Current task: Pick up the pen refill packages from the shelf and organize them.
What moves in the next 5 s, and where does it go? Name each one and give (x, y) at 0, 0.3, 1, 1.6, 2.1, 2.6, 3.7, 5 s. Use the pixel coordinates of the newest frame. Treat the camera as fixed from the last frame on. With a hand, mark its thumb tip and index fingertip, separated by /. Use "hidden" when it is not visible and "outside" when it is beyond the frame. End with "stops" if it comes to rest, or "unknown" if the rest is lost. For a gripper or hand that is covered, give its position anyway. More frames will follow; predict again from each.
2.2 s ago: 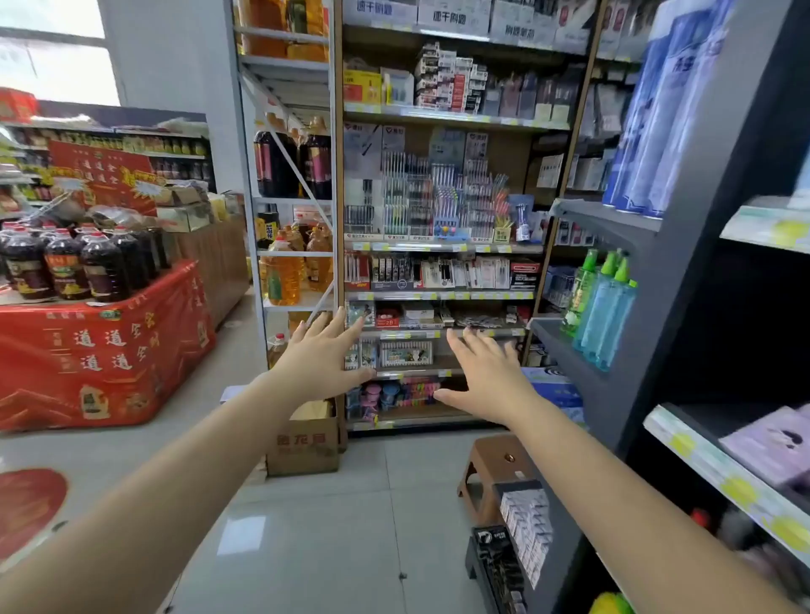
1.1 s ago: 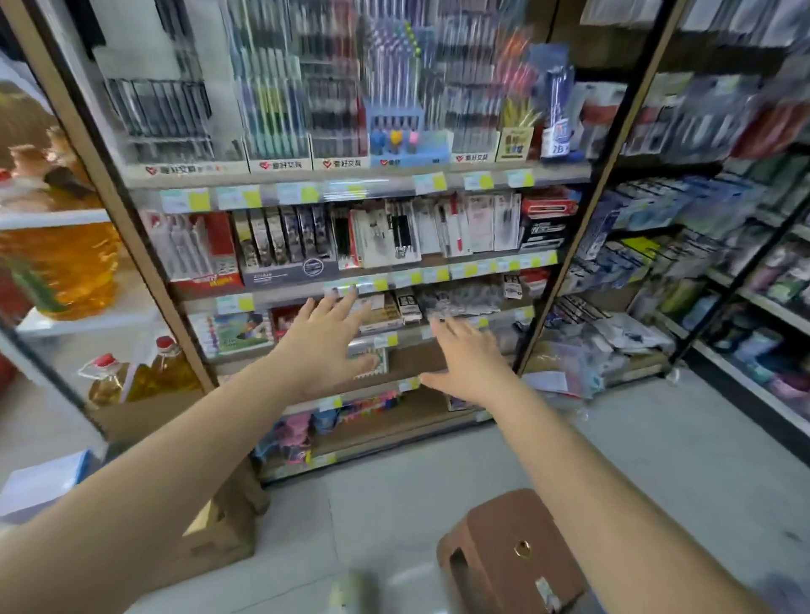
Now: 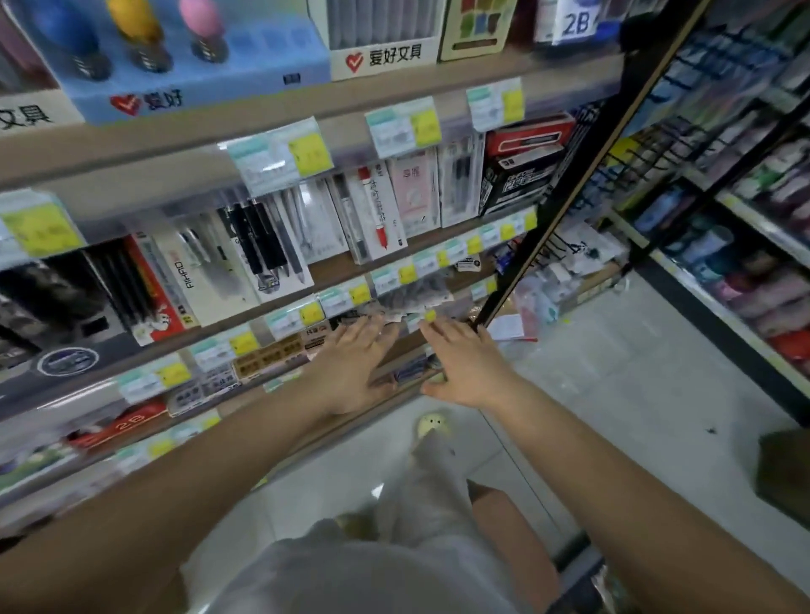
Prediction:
bunch of pen refill packages: hidden hidden hidden hidden hidden hidden (402, 283) (450, 326)
left hand: (398, 383)/(396, 319) (402, 367)/(406, 310) (413, 351)/(402, 311) (406, 318)/(383, 291) (398, 283)/(373, 279) (371, 282)/(366, 275) (372, 299)/(384, 275) (454, 327)/(456, 317)
right hand: (418, 382)/(420, 312) (433, 352)/(422, 296) (411, 333)/(402, 288) (438, 317)/(431, 271) (458, 296)/(456, 251) (449, 296)/(444, 256) (416, 286)/(418, 245) (453, 341)/(448, 341)

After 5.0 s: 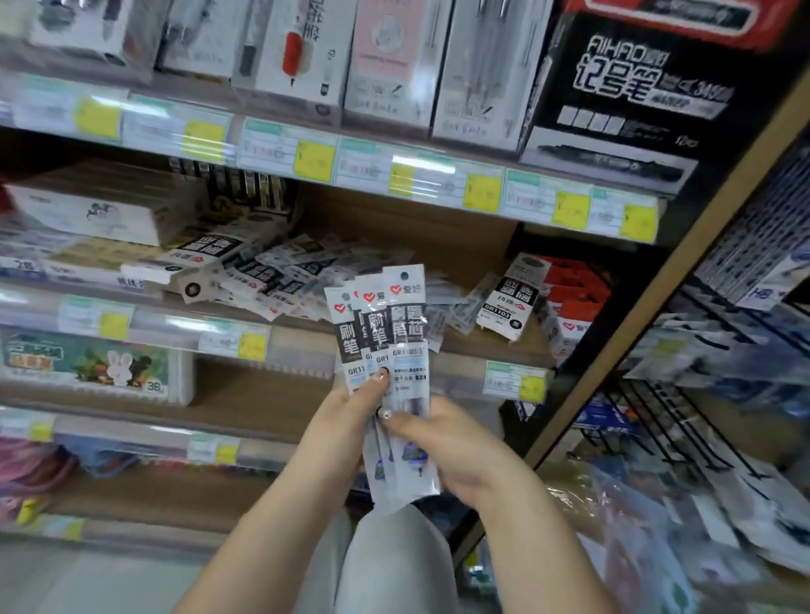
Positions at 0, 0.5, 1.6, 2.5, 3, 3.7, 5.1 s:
bunch of pen refill packages: (386, 373) (378, 392) (259, 359) (284, 342) (263, 326) (317, 388) (325, 417)
pen refill package: hidden hidden hidden (372, 279) (345, 260) (349, 399) (354, 433)
left hand: (387, 374)/(412, 372) (376, 395)/(391, 392) (274, 355)/(291, 359) (297, 338)/(304, 336) (273, 329)/(286, 323) (324, 397)/(343, 386) (290, 398)/(326, 390)
right hand: (377, 413)/(361, 396) (369, 425)/(350, 411) (394, 320)/(394, 321) (405, 269)/(390, 270) (387, 259)/(379, 251) (364, 371)/(363, 374) (370, 397)/(371, 406)

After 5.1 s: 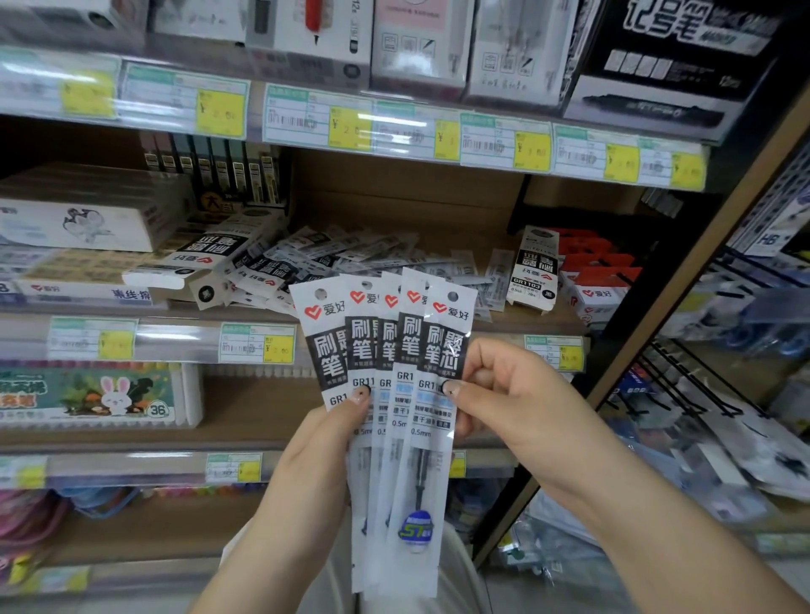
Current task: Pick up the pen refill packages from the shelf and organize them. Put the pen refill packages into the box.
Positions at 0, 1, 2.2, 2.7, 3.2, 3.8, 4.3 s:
black and white refill box: (535, 268) (535, 268) (535, 268) (535, 268) (535, 268) (535, 268) (548, 253)
bunch of pen refill packages: (395, 411) (396, 416) (411, 387) (449, 461) (461, 443) (644, 363) (696, 384)
pen refill package: (430, 424) (431, 428) (443, 396) hidden hidden hidden hidden
left hand: (361, 395)/(383, 383) (385, 426)/(392, 390) (443, 425)/(461, 387) (455, 496)/(480, 494) (476, 511)/(477, 467) (508, 307)/(528, 268) (514, 248)/(513, 246)
right hand: (437, 384)/(446, 393) (440, 389)/(446, 394) (432, 372)/(438, 353) (428, 447)/(431, 431) (422, 447)/(442, 427) (606, 323)/(628, 321) (651, 351)/(680, 353)

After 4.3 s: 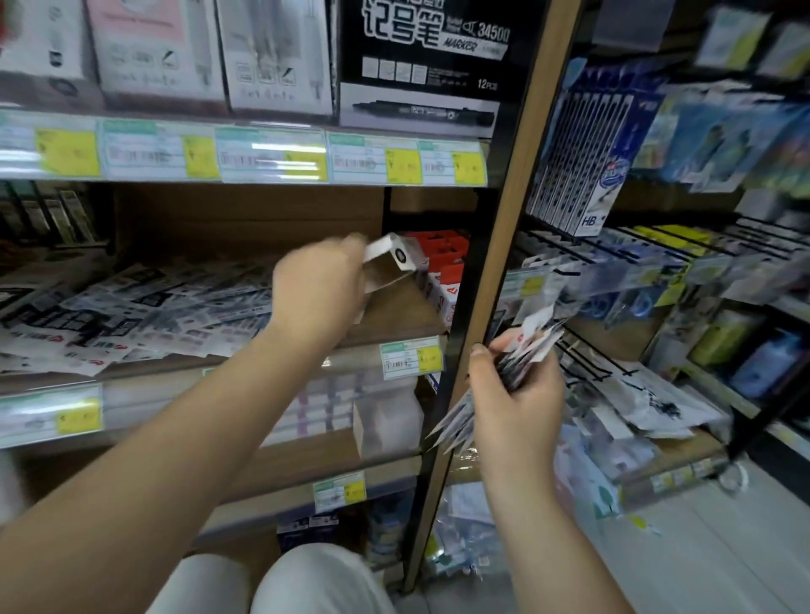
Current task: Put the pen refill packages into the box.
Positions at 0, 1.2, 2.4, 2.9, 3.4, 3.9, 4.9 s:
black and white refill box: (386, 261) (256, 541) (253, 347) (394, 316) (419, 307) (396, 303) (401, 293)
bunch of pen refill packages: (506, 371) (371, 412) (234, 361) (399, 335) hidden hidden hidden
bunch of pen refill packages: hidden hidden hidden hidden hidden (311, 282) (368, 276)
left hand: (344, 262)/(346, 259) (256, 455)/(214, 498) (157, 282)/(179, 298) (351, 324)/(351, 322) (297, 309)/(281, 281) (293, 295)/(286, 295) (367, 292)/(347, 293)
right hand: (470, 345)/(485, 344) (347, 355)/(358, 356) (219, 494)/(293, 303) (368, 347)/(417, 289) (397, 344)/(440, 283) (383, 340)/(409, 284) (382, 337)/(421, 295)

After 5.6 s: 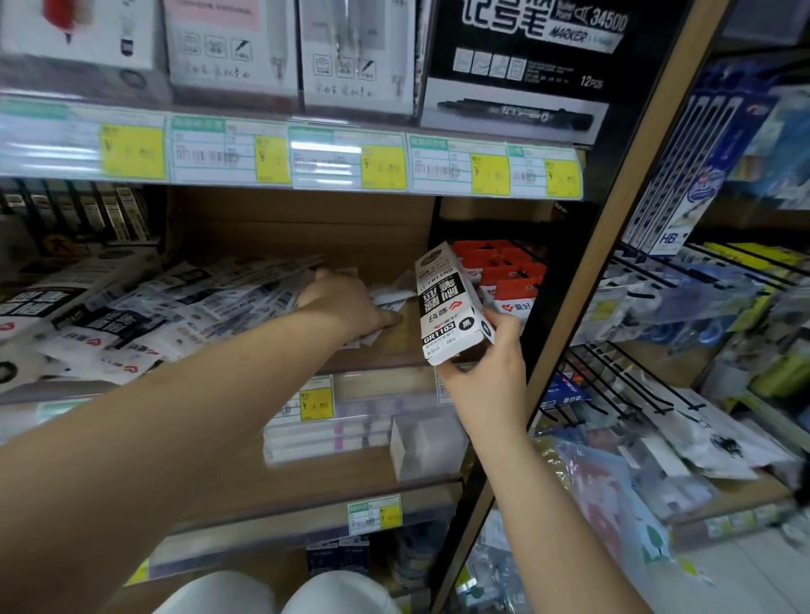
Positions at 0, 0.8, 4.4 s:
black and white refill box: (449, 305) (450, 303) (431, 309)
bunch of pen refill packages: (383, 301) (378, 285) (205, 526)
left hand: (403, 312)/(346, 302) (343, 321)/(344, 326) (335, 486)/(333, 608)
right hand: (427, 351)/(475, 313) (431, 348)/(474, 309) (302, 556)/(315, 507)

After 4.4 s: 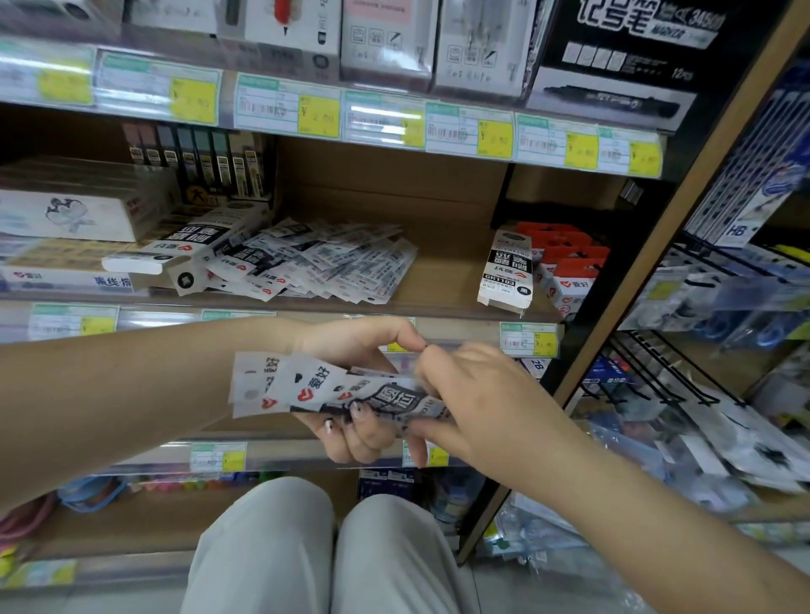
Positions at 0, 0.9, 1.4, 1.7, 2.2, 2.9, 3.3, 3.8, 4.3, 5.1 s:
bunch of pen refill packages: (348, 390) (415, 385) (393, 397) (398, 405) (402, 406) (418, 403) (439, 392) (502, 360) (508, 367) (563, 312)
left hand: (450, 367)/(435, 459) (395, 331)/(431, 343) (381, 365)/(397, 365) (380, 381)/(397, 379) (403, 390)/(420, 376) (425, 392)/(434, 385) (438, 408)/(451, 385) (361, 257)/(367, 251) (368, 278)/(359, 275) (363, 225)/(365, 243)
right hand: (405, 431)/(427, 388) (402, 386)/(387, 366) (394, 398)/(386, 408) (410, 388)/(407, 362) (416, 379)/(396, 370) (434, 355)/(416, 363) (421, 378)/(405, 356) (480, 341)/(475, 323) (486, 347)/(481, 328) (517, 313)/(526, 288)

